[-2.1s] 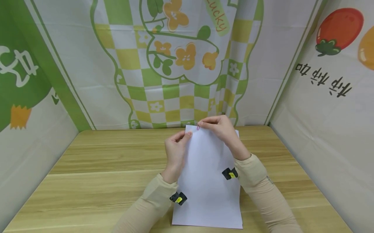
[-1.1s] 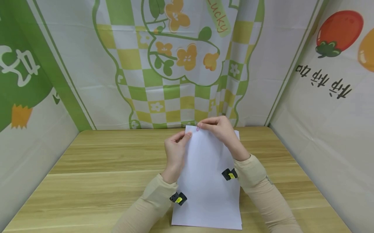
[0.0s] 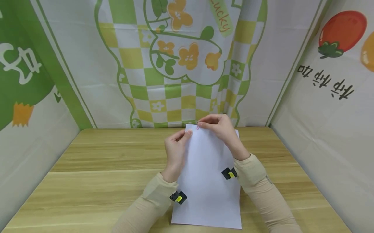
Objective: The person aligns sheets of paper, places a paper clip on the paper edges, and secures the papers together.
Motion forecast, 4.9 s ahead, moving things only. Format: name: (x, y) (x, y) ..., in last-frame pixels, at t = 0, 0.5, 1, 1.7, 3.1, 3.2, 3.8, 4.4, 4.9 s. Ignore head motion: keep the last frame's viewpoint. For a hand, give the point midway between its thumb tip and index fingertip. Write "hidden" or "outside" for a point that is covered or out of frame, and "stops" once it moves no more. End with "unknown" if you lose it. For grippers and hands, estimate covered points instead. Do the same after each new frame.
right hand: (193, 123) (193, 123) (194, 124) (195, 125) (195, 128) (195, 128) (194, 128) (195, 126) (203, 127)

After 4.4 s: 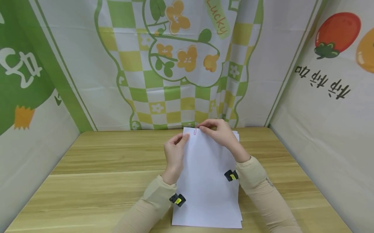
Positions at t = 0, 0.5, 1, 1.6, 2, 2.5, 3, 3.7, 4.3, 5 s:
white paper sheets: (209, 176) (206, 173) (203, 173) (202, 168) (200, 168) (200, 168) (199, 167) (198, 166) (196, 165) (194, 164)
pink paper clip: (195, 131) (192, 130) (188, 130) (179, 127) (179, 128) (180, 127) (182, 126) (180, 126) (179, 126) (177, 125)
left hand: (183, 133) (180, 132) (176, 132) (169, 130) (169, 130) (172, 135) (173, 142) (172, 148) (170, 148) (168, 147)
right hand: (194, 127) (202, 128) (212, 127) (216, 130) (215, 137) (215, 140) (216, 139) (214, 139) (212, 144) (211, 147)

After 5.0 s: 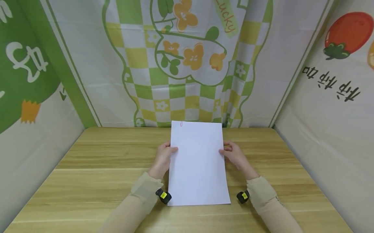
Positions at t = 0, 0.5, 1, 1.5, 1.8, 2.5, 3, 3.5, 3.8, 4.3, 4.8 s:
pink paper clip: (181, 124) (182, 125) (182, 126) (182, 129) (182, 129) (183, 133) (183, 134) stops

